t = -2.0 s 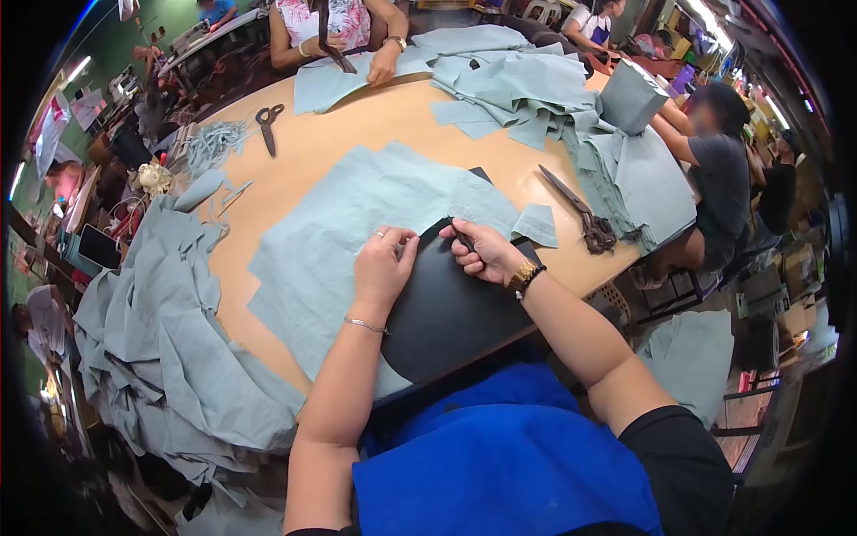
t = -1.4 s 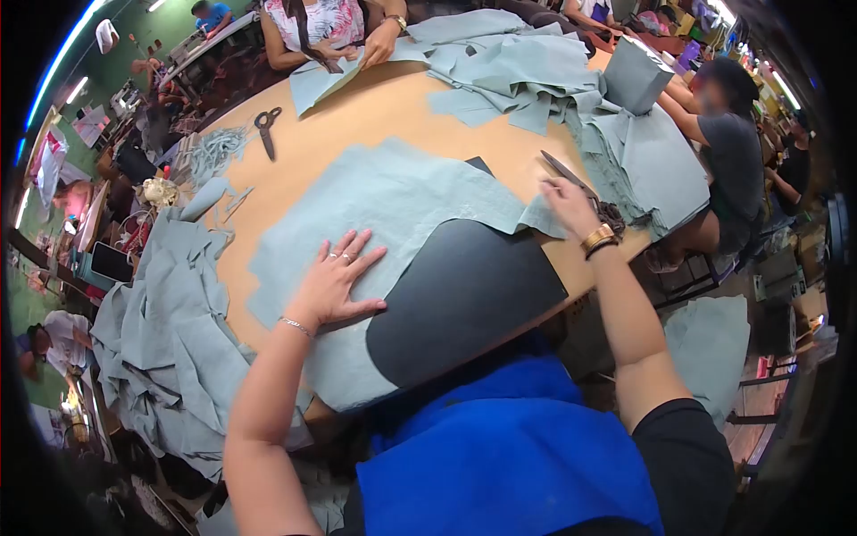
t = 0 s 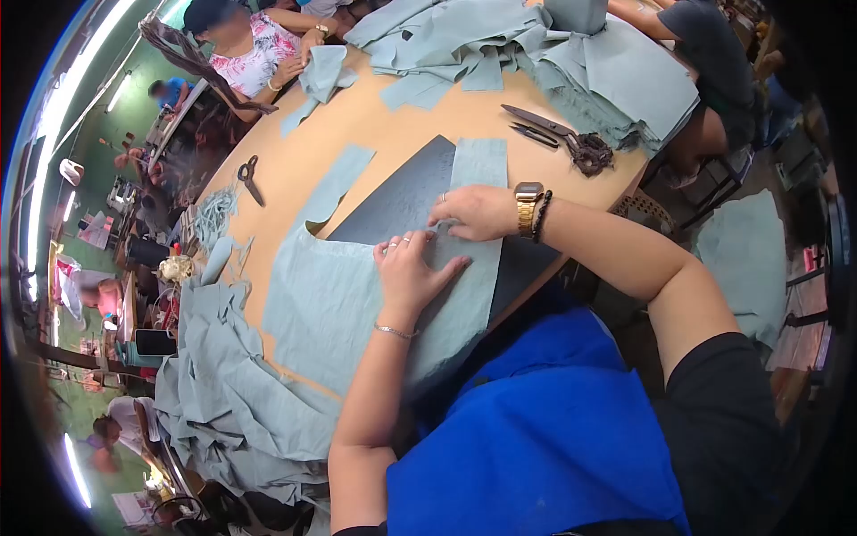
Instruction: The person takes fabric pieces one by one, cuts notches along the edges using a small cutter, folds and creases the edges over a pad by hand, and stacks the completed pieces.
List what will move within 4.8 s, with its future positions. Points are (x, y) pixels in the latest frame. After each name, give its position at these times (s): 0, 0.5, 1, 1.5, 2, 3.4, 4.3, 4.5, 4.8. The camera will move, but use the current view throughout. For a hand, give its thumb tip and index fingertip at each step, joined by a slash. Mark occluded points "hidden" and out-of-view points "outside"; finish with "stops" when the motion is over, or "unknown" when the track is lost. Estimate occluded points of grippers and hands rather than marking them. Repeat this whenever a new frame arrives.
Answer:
pale blue-green fabric piece: (359, 308) (374, 318) (377, 322) (375, 320) (372, 319) (445, 286) (450, 299) (447, 302) (445, 307)
left hand: (466, 264)/(431, 241) (405, 260)/(413, 254) (397, 265)/(415, 255) (374, 261)/(388, 254) (375, 262)/(386, 253) (406, 274)/(406, 264) (408, 296)/(407, 286) (408, 296)/(407, 286) (398, 315)/(399, 305)
right hand: (451, 233)/(434, 225) (460, 237)/(445, 237) (450, 257)/(437, 247) (439, 262)/(419, 248) (434, 263)/(415, 253) (447, 245)/(433, 230) (442, 304)/(426, 257) (439, 286)/(431, 237) (429, 321)/(413, 279)

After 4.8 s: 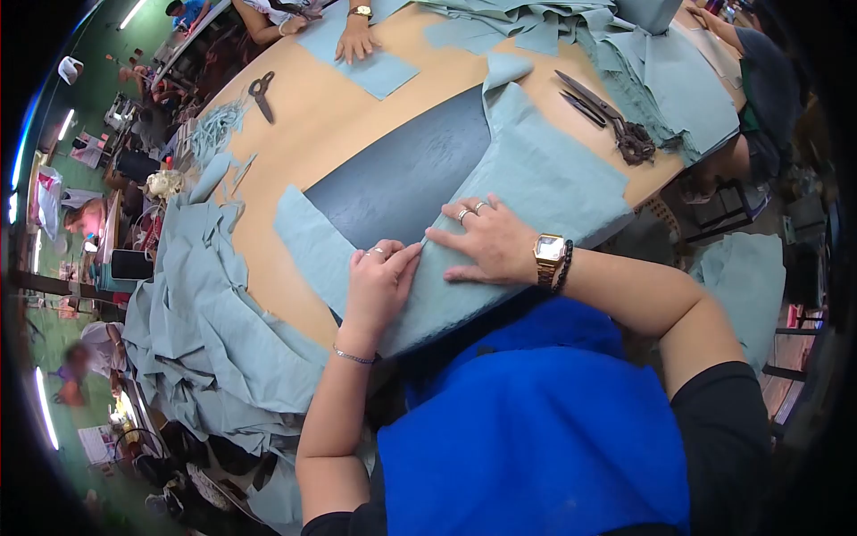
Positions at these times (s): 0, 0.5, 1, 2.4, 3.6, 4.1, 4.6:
pale blue-green fabric piece: (469, 261) (470, 254) (466, 252) (385, 300) (326, 495) (316, 492) (289, 496)
left hand: (414, 261)/(417, 250) (389, 269)/(392, 263) (370, 275)/(383, 269) (275, 361)/(285, 346) (340, 460)/(308, 472) (305, 460)/(301, 469) (266, 336)/(247, 336)
right hand: (448, 274)/(439, 225) (439, 300)/(419, 244) (437, 306)/(406, 251) (429, 283)/(404, 234) (455, 245)/(442, 225) (452, 249)/(440, 229) (452, 256)/(441, 231)

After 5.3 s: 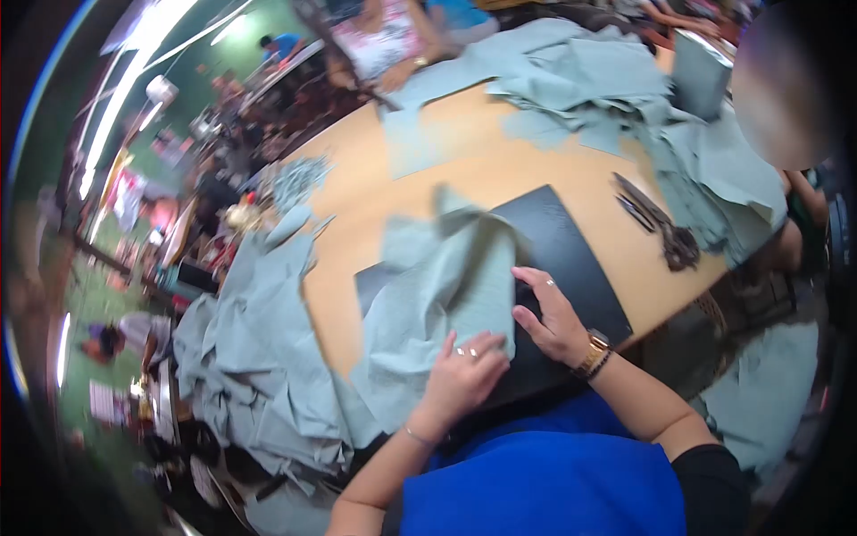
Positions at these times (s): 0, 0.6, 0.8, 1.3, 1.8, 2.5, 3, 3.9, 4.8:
pale blue-green fabric piece: (431, 295) (467, 295) (469, 300) (455, 280) (464, 280) (467, 284) (462, 284) (454, 301) (450, 288)
small black thread snips: (635, 212) (635, 212) (635, 212) (635, 212) (639, 226) (597, 264) (622, 229) (479, 356) (467, 368)
left hand: (501, 367)/(501, 357) (397, 392)/(374, 383) (372, 381)/(363, 384) (374, 370)/(339, 354) (364, 405)/(362, 394) (390, 388)/(392, 376) (415, 378)/(406, 356) (451, 386)/(442, 358) (417, 367)/(427, 359)
right hand: (514, 312)/(516, 273) (555, 268)/(564, 239) (569, 244)/(567, 239) (623, 230)/(622, 211) (644, 230)/(646, 230) (592, 253)/(608, 256) (606, 236)/(608, 240) (474, 357)/(473, 367) (455, 350)/(448, 374)

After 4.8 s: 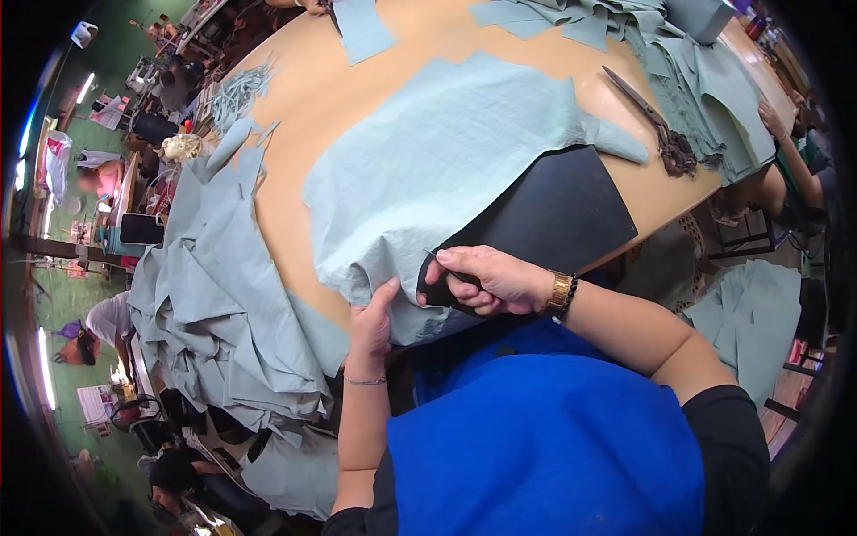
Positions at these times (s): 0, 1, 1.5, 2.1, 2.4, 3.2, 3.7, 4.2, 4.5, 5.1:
pale blue-green fabric piece: (428, 174) (421, 177) (445, 183) (418, 168) (418, 167) (414, 166) (414, 167) (359, 193) (348, 205) (380, 237)
small black thread snips: (458, 273) (459, 279) (593, 192) (565, 181) (557, 170) (553, 170) (555, 177) (614, 95) (628, 102) (628, 102)
left hand: (394, 279)/(404, 267) (389, 276)/(398, 265) (313, 282)/(305, 273) (501, 172)/(498, 170) (501, 172)/(499, 168) (500, 172)/(496, 167) (500, 171)/(497, 167) (413, 164)/(376, 135) (417, 215)/(376, 153) (507, 253)/(492, 214)
right hand: (442, 251)/(434, 283) (442, 261)/(441, 292) (582, 159)/(564, 180) (556, 159)/(538, 179) (551, 149)/(534, 170) (548, 151)/(532, 171) (548, 156)/(534, 178) (607, 96)/(612, 86) (515, 264)/(524, 211) (581, 169)/(567, 151)

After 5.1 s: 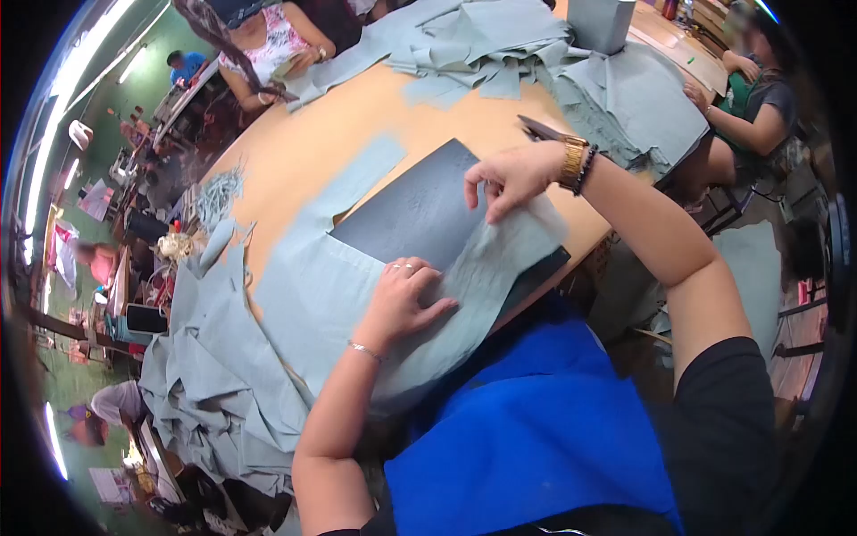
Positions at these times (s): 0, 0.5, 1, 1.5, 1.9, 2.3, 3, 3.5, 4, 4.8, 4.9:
pale blue-green fabric piece: (348, 308) (373, 301) (380, 305) (382, 314) (385, 318) (381, 315) (384, 319) (438, 290) (461, 288) (462, 286) (466, 280)
left hand: (452, 302)/(434, 274) (476, 272)/(449, 250) (439, 261)/(444, 255) (422, 267)/(436, 262) (412, 271)/(426, 266) (386, 262)/(397, 259) (384, 259)/(391, 250) (402, 312)/(381, 277) (423, 280)/(391, 253) (264, 315)/(262, 303) (316, 277)/(308, 264)
right hand: (493, 219)/(480, 208) (472, 248)/(460, 239) (477, 243)/(473, 241) (485, 254)/(468, 247) (464, 271)/(448, 257) (455, 273)/(441, 259) (459, 263)/(443, 258) (476, 159)/(469, 149) (443, 223)/(426, 208) (457, 221)/(442, 200) (453, 218)/(437, 196)

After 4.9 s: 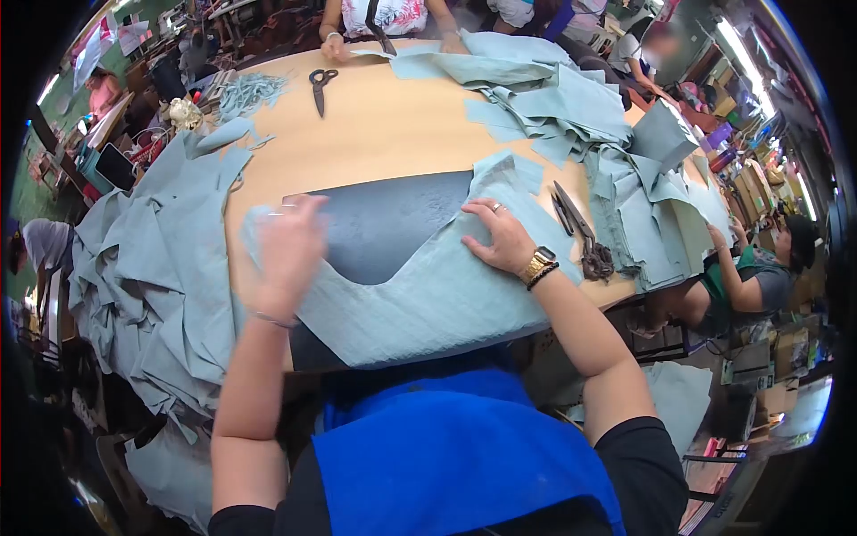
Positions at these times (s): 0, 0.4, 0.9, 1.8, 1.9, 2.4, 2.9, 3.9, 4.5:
pale blue-green fabric piece: (449, 295) (457, 295) (456, 295) (450, 302) (444, 306) (434, 303) (432, 301) (422, 302) (238, 361)
left hand: (322, 219)/(320, 203) (424, 257)/(424, 248) (418, 264)/(422, 254) (398, 291)/(400, 282) (394, 293)/(395, 285) (362, 304)/(372, 299) (335, 297)/(348, 297) (340, 333)/(307, 300) (116, 386)/(128, 371)
right hand: (469, 236)/(466, 210) (465, 238)/(454, 221) (454, 262)/(453, 219) (423, 288)/(424, 248) (409, 311)/(404, 275) (404, 334)/(391, 288) (398, 350)/(381, 293) (419, 308)/(431, 250) (408, 257)/(404, 226)

